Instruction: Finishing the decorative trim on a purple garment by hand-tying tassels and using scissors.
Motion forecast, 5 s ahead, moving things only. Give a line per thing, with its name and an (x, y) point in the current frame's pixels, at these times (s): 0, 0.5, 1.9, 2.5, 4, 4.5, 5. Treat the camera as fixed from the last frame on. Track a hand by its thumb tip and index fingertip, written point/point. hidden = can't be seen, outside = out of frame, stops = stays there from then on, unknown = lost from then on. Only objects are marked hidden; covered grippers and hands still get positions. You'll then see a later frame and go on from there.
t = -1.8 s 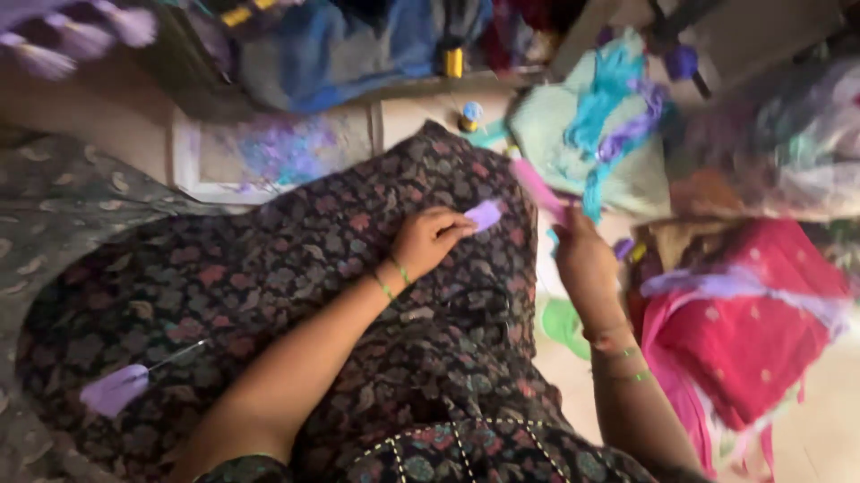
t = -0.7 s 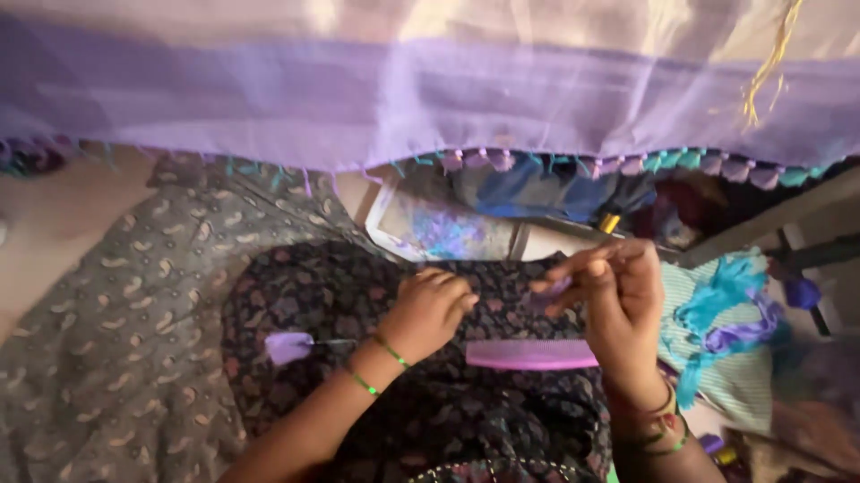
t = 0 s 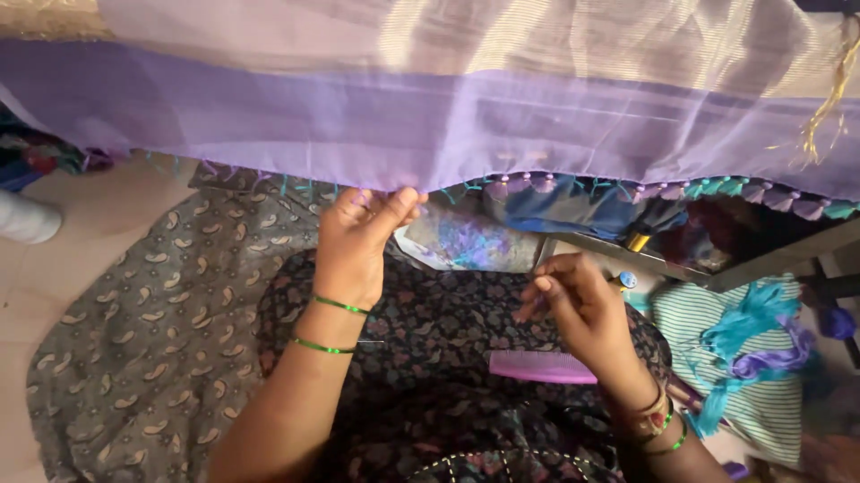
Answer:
lavender thread tassel: (537, 303) (457, 225) (465, 238) (464, 240) (465, 258) (455, 271) (463, 260)
purple saree with gold band: (430, 114) (418, 130) (420, 134) (424, 134) (437, 136) stops
left hand: (407, 194)/(404, 200) (443, 230)/(438, 221) (456, 250)/(447, 243) (455, 252)/(452, 242) (456, 250)/(449, 244) (472, 237)/(488, 235) (481, 230)/(489, 241)
right hand: (544, 282)/(543, 274) (490, 230)/(472, 213) (494, 228)/(480, 217) (491, 228)/(478, 221) (504, 240)/(509, 241) (509, 224)/(509, 222) (516, 206)/(536, 205)

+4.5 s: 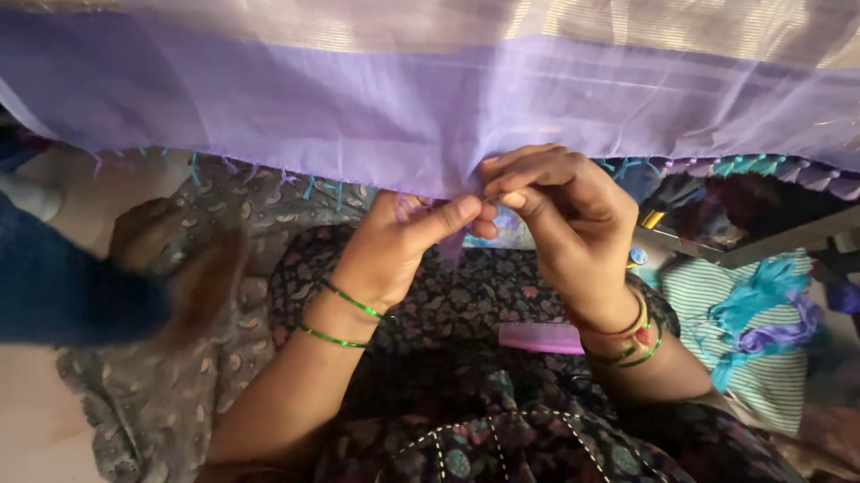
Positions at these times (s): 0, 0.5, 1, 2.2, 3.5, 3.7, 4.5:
lavender thread tassel: (453, 239) (461, 229) (463, 219) (483, 209) (457, 211) (455, 202) (450, 209)
purple saree with gold band: (437, 105) (445, 107) (443, 93) (448, 98) (445, 92) (446, 91) (452, 96)
thin gold thread: hidden hidden hidden hidden hidden (459, 226) (446, 238)
left hand: (471, 205)/(488, 204) (481, 199)/(489, 212) (457, 177)/(474, 183) (474, 218)/(481, 203) (459, 181)/(472, 181) (450, 176)/(461, 178) (443, 199)/(447, 193)
right hand: (509, 190)/(508, 188) (517, 174)/(537, 172) (516, 185)/(527, 190) (579, 187)/(585, 173) (472, 205)/(451, 220) (479, 226)/(455, 230) (446, 255)/(442, 258)

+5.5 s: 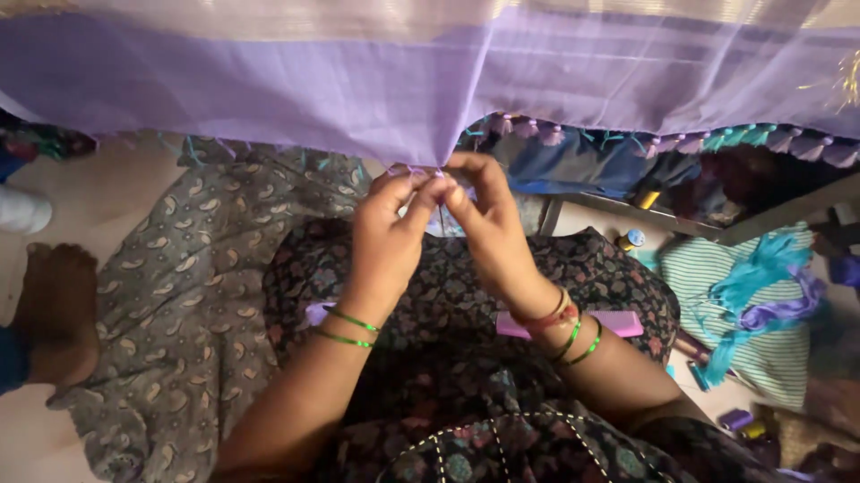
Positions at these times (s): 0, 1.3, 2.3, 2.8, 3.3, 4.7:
lavender thread tassel: (438, 181) (404, 187) (440, 203) (440, 197) (410, 192) (418, 193)
purple saree with gold band: (433, 78) (447, 69) (459, 72) (468, 69) (418, 75) (399, 89)
thin gold thread: (441, 215) hidden (502, 197) hidden hidden hidden
left hand: (443, 184)/(449, 184) (401, 177)/(405, 172) (421, 188)/(432, 186) (428, 181)/(442, 182) (386, 171)/(405, 171) (414, 192)/(427, 189)
right hand: (449, 189)/(442, 168) (853, 62)/outside (436, 247)/(441, 235) (521, 211)/(529, 215) (637, 234)/(633, 245) (464, 208)/(449, 199)

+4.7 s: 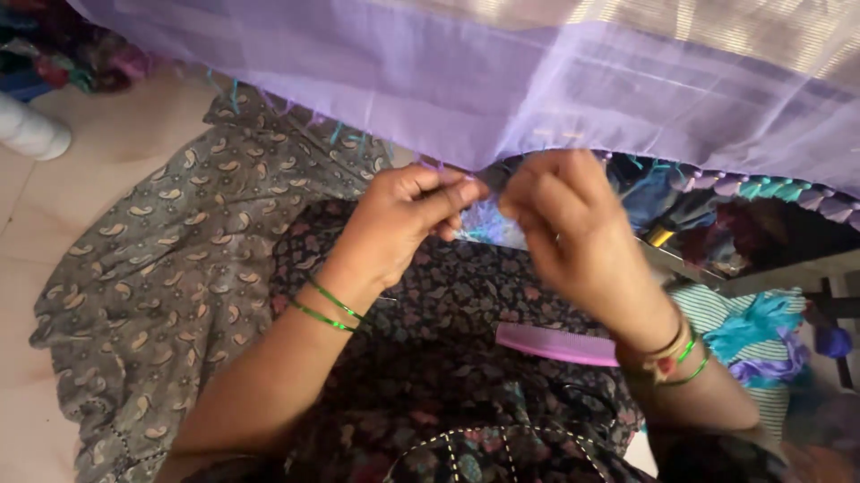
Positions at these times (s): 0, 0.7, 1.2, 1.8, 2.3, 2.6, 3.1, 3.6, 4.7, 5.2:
lavender thread tassel: (468, 186) (448, 163) (458, 175) (458, 178) (456, 181) (463, 181) (468, 182) (474, 183) (489, 176) (490, 189)
purple saree with gold band: (470, 81) (427, 45) (461, 74) (464, 77) (469, 86) (484, 85) (502, 74) (509, 93) (521, 91) (523, 95)
left hand: (465, 185)/(476, 184) (441, 175)/(449, 163) (450, 183)/(450, 175) (450, 189)/(452, 179) (446, 190)/(448, 180) (451, 192)/(451, 180) (457, 186)/(442, 181) (461, 195)/(460, 187) (484, 190)/(480, 180) (481, 185)/(467, 173)
right hand: (522, 208)/(513, 197) (446, 140)/(438, 128) (482, 148)/(494, 133) (466, 183)/(473, 155) (509, 197)/(521, 174) (492, 193)/(495, 184) (469, 171)/(451, 164) (476, 198)/(479, 165) (511, 170)/(515, 167) (498, 179)/(495, 184)

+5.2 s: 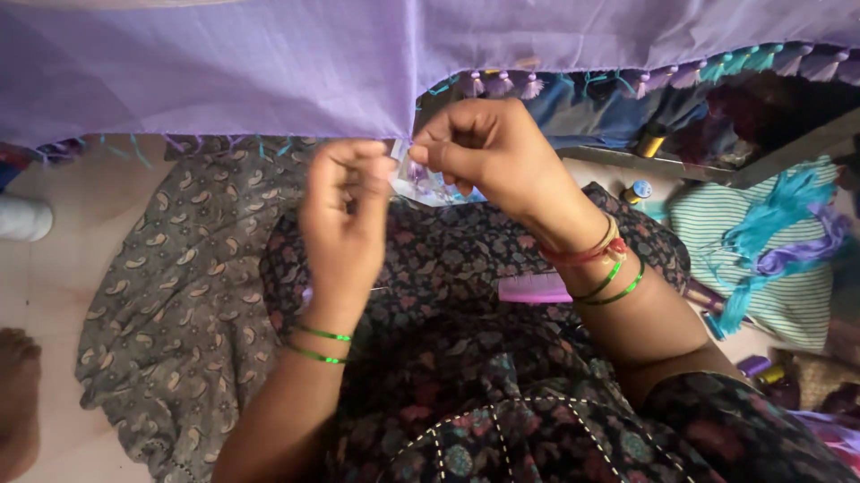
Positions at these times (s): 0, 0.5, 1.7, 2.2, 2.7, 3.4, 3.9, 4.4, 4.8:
lavender thread tassel: (415, 165) (409, 160) (398, 149) (397, 167) (397, 170) (396, 171) (396, 160) (399, 154) (393, 150)
purple saree with gold band: (417, 54) (410, 58) (404, 60) (400, 61) (405, 62) (404, 67) (397, 59) stops
thin gold thread: hidden (410, 178) hidden hidden (399, 177) (400, 168) (398, 151) hidden hidden
left hand: (400, 165)/(384, 156) (382, 161)/(370, 153) (392, 171)/(379, 177) (394, 192)/(393, 197) (375, 182)/(386, 165) (374, 177)/(369, 164) (363, 151)/(352, 160) (409, 173)/(402, 166) (386, 174)/(373, 173)
right hand: (418, 153)/(420, 158) (416, 157)/(414, 153) (417, 173)/(391, 154) (420, 128)/(412, 126) (416, 175)/(414, 176) (431, 169)/(418, 163) (456, 165)/(415, 154) (425, 153)/(415, 142) (413, 169)/(388, 157)

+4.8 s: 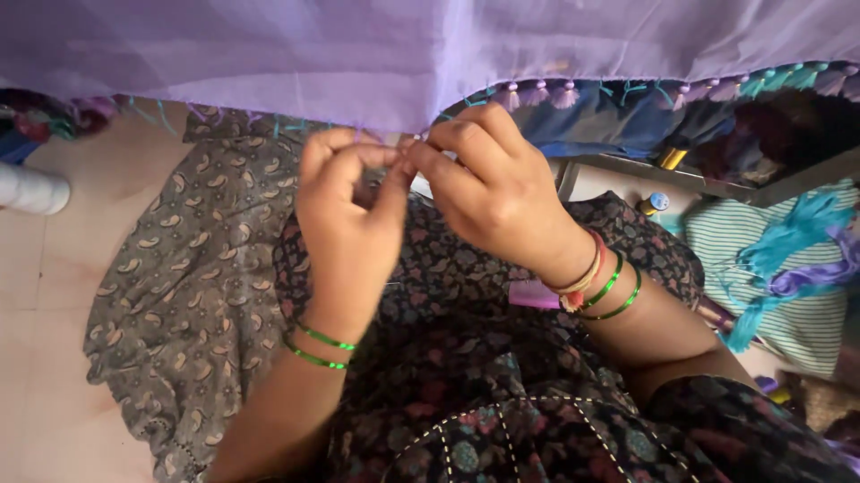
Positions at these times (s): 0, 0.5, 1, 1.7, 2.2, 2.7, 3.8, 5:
lavender thread tassel: (418, 140) (417, 152) (421, 170) (412, 140) (389, 95) (378, 97) (397, 88) (404, 107)
black-handled scissors: hidden hidden hidden hidden (585, 352) (525, 237) (550, 205) (545, 136)
purple saree with gold band: (427, 51) (426, 56) (426, 63) (360, 55) (360, 55) (360, 55) (391, 23) (393, 29)
thin gold thread: hidden hidden (417, 161) (405, 150) (375, 100) (368, 103) hidden (397, 133)
left hand: (409, 163)/(396, 162) (432, 177)/(425, 169) (387, 154)/(387, 170) (412, 175)/(410, 170) (369, 114)/(361, 111) (355, 117)/(353, 120) (394, 83)/(395, 80) (393, 150)/(395, 147)
right hand: (437, 160)/(414, 145) (451, 171)/(444, 161) (444, 157)/(459, 158) (502, 255)/(494, 240) (646, 410)/(630, 375) (564, 314)/(567, 293) (576, 271)/(587, 255) (634, 173)/(644, 151)

